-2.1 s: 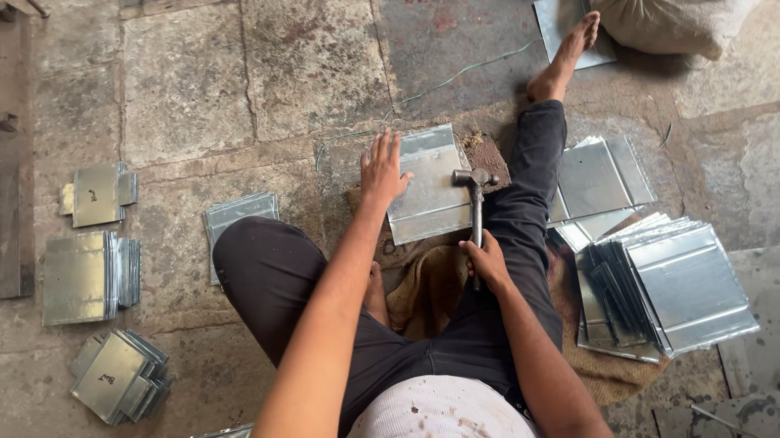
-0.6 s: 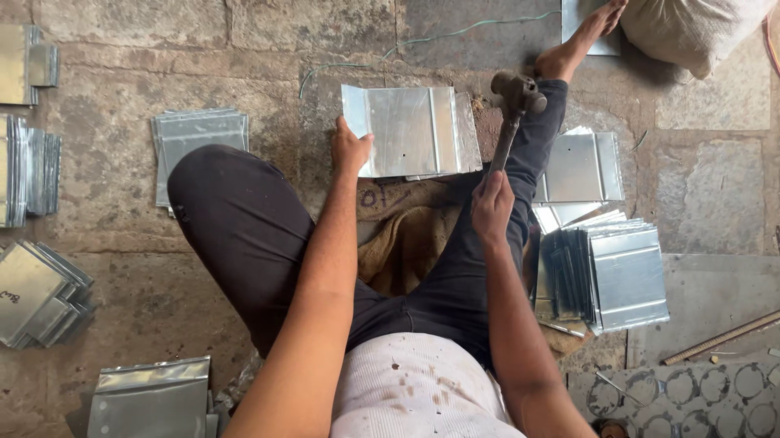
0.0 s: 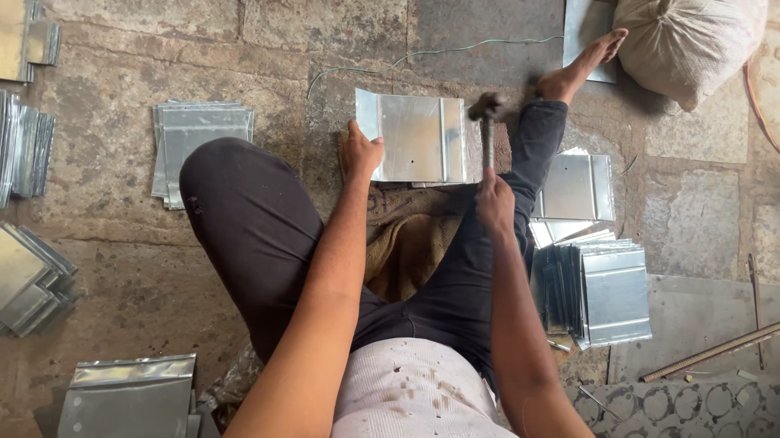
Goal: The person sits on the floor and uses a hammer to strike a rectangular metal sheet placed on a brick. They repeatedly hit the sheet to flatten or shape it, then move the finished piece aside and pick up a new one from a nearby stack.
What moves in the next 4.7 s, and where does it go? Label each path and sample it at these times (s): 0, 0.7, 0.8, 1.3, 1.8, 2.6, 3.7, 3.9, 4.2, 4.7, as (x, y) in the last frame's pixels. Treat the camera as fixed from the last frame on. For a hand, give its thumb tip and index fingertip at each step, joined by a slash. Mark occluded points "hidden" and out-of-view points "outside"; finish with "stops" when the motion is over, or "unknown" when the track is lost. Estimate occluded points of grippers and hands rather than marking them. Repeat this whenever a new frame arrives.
ball-peen hammer: (489, 142) (498, 162) (480, 174) (496, 178) (483, 186) (751, 376) (496, 191) (722, 281) (576, 278) (748, 267)
left hand: (379, 139)/(351, 120) (381, 139)/(357, 124) (380, 139)/(360, 129) (384, 139)/(364, 131) (382, 142)/(360, 134) (386, 139)/(361, 131) (393, 143)/(366, 132) stops
right hand: (492, 173)/(480, 195) (495, 195)/(483, 214) (482, 194)/(477, 210) (492, 211)/(482, 227) (486, 211)/(476, 231) (704, 318)/(681, 288) (499, 234)/(488, 247) (701, 274)/(683, 247) (549, 243)/(532, 235) (708, 271)/(691, 232)

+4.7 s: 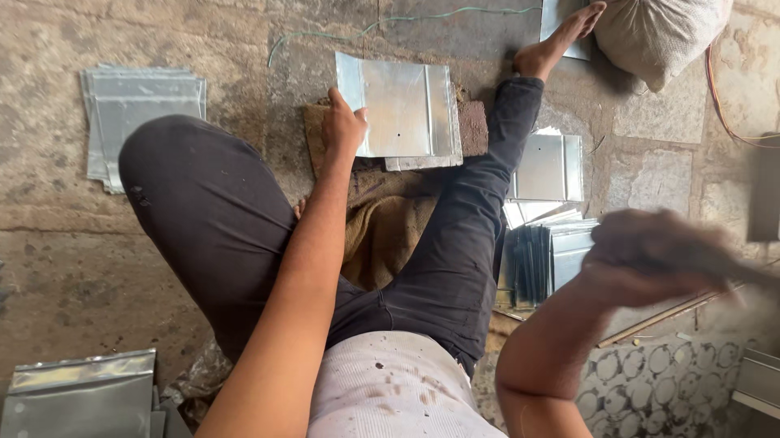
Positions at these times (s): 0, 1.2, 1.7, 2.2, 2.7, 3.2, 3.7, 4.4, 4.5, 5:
ball-peen hammer: (719, 265) (462, 157) (665, 304) (669, 187) (503, 138) (484, 167) (710, 254) (699, 220) (670, 260) (617, 155)
creased metal sheet with small hole: (395, 108) (395, 112) (398, 120) (402, 128) (397, 132) stops
left hand: (364, 110)/(338, 96) (368, 112)/(336, 90) (363, 124)/(338, 106) (366, 127)/(338, 104) (364, 137)/(335, 112) (361, 138)/(335, 120) (362, 139)/(333, 115) (359, 135)/(334, 115) stops
right hand: (682, 267)/(670, 229) (476, 195)/(466, 202) (598, 240)/(576, 211) (629, 215)/(620, 188) (497, 197)/(476, 206) (510, 202)/(493, 193) (692, 260)/(675, 213) (668, 235)/(643, 196) (596, 249)/(615, 222) (603, 187)/(577, 177)

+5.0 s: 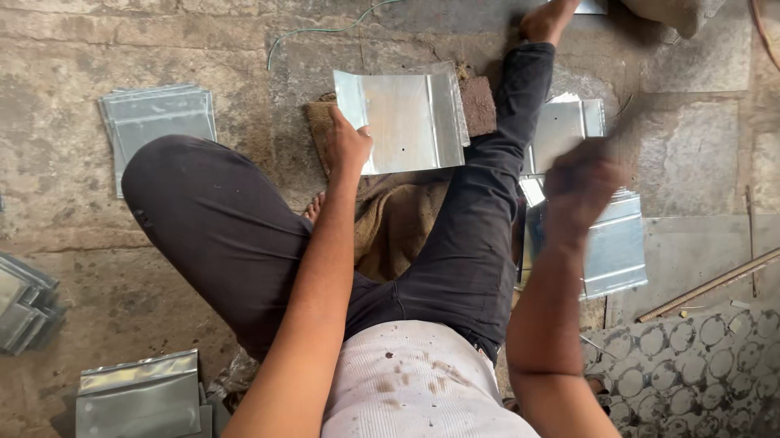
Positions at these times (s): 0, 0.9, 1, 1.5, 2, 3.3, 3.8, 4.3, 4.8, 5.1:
ball-peen hammer: (625, 122) (717, 222) (684, 236) (583, 84) (446, 118) (514, 87) (467, 125) (457, 136) (449, 155) (509, 151)
creased metal sheet with small hole: (399, 122) (401, 124) (401, 122) (401, 127) (398, 123) (399, 115) (392, 108) stops
left hand: (363, 130)/(337, 113) (368, 128)/(337, 112) (368, 125)/(335, 110) (367, 130)/(338, 112) (366, 122)/(330, 100) (366, 119)/(337, 103) (357, 108)/(325, 89) (358, 106)/(329, 89) (355, 103)/(325, 86) (355, 104)/(330, 90)
right hand: (611, 159)/(581, 150) (656, 228)/(610, 182) (584, 196)/(559, 163) (569, 143)/(542, 154) (468, 151)/(462, 163) (509, 149)/(493, 169) (472, 170)/(464, 184) (463, 179)/(457, 195) (468, 188)/(462, 205) (499, 204)/(482, 217)

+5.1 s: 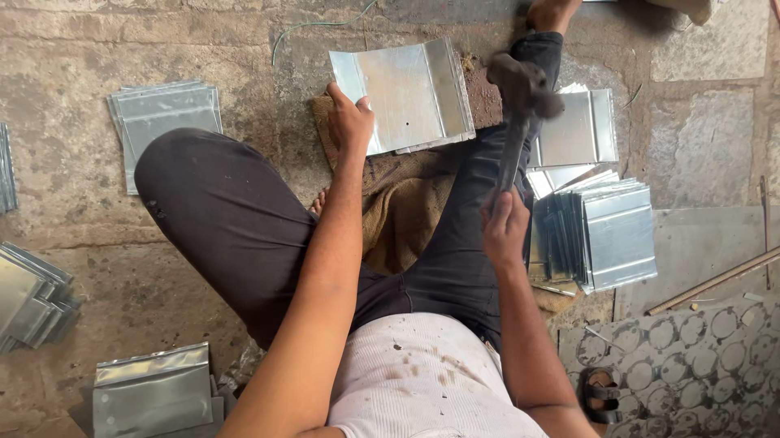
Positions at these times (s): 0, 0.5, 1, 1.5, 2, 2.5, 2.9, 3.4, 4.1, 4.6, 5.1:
ball-peen hammer: (514, 140) (513, 143) (484, 160) (476, 132) (472, 111) (486, 160) (493, 163) (492, 165) (455, 156) (449, 162) (710, 245)
creased metal sheet with small hole: (400, 97) (394, 90) (389, 87) (394, 89) (396, 94) (390, 83) (420, 82) (410, 100) (375, 84) (384, 77) (391, 85)
left hand: (363, 98)/(339, 85) (357, 90)/(331, 80) (350, 86)/(329, 78) (355, 90)/(335, 82) (354, 93)/(331, 83) (351, 110)/(329, 103) (389, 98)/(408, 87) (364, 128)/(339, 134) (335, 89)/(305, 100) (355, 71)/(319, 80) (366, 75)/(328, 81)
right hand: (505, 194)/(488, 207) (498, 189)/(483, 201) (473, 196)/(467, 209) (472, 169)/(464, 182) (487, 149)/(473, 173) (472, 183)/(478, 199) (477, 182)/(479, 197) (479, 182)/(481, 196) (450, 192)/(452, 199) (445, 193)/(444, 202) (631, 249)/(604, 206)

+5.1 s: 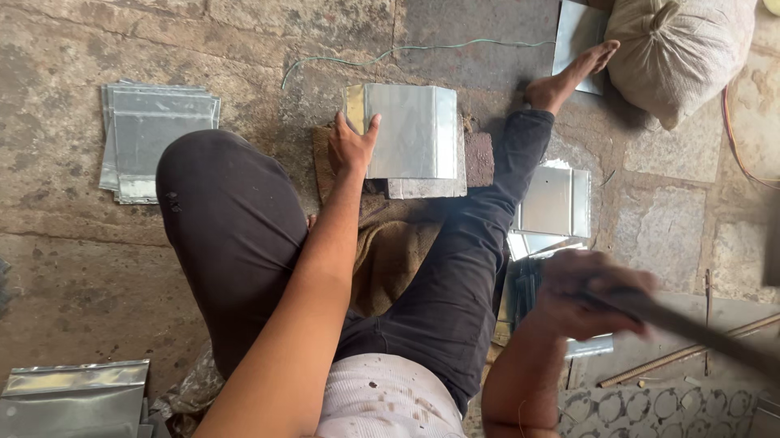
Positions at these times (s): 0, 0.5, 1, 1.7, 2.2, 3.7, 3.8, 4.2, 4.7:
ball-peen hammer: (695, 331) (496, 208) (527, 255) (556, 268) (701, 331) (607, 296) (496, 196) (660, 221) (494, 166)
creased metal sheet with small hole: (401, 131) (407, 141) (400, 141) (407, 142) (407, 145) (396, 155) (398, 153) (401, 155) (395, 162)
left hand: (381, 118)/(341, 116) (382, 121)/(343, 114) (376, 126)/(338, 124) (382, 126)/(346, 124) (382, 131)/(342, 128) (371, 142)/(327, 137) stops
right hand: (625, 324)/(602, 281) (490, 255)/(474, 267) (500, 268)/(485, 256) (518, 271)/(514, 248) (644, 326)/(611, 281) (506, 248)/(503, 224) (457, 232)/(458, 223) (594, 269)/(557, 242) (488, 215)/(471, 227)

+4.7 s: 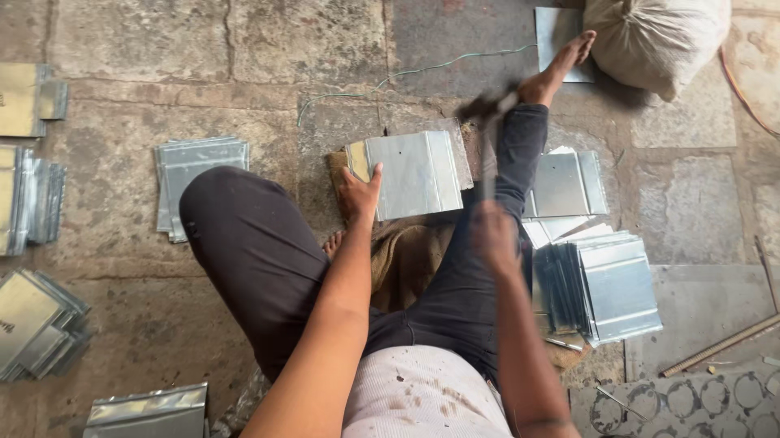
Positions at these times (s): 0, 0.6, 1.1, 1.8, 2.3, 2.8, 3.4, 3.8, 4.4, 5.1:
ball-peen hammer: (489, 158) (445, 173) (601, 179) (459, 143) (456, 159) (464, 163) (458, 182) (463, 190) (490, 196) (487, 208)
creased metal sheet with small hole: (405, 175) (402, 174) (401, 172) (402, 163) (400, 155) (391, 136) (387, 133) (383, 132) (411, 155) (420, 178)
left hand: (381, 164)/(344, 166) (378, 166)/(341, 169) (376, 163)/(340, 167) (378, 155)/(343, 162) (375, 140)/(344, 151) (363, 129)/(335, 142) (358, 123)/(330, 138) (346, 129)/(325, 146) (398, 202)/(391, 220) (396, 197)/(382, 198)
right hand: (493, 204)/(480, 219) (461, 207)/(456, 212) (524, 201)/(509, 186) (460, 190)/(454, 204) (466, 199)/(460, 216) (464, 212)/(457, 227) (467, 226)/(463, 244) (465, 228)/(456, 240) (471, 229)/(472, 222) (470, 243)/(473, 222)

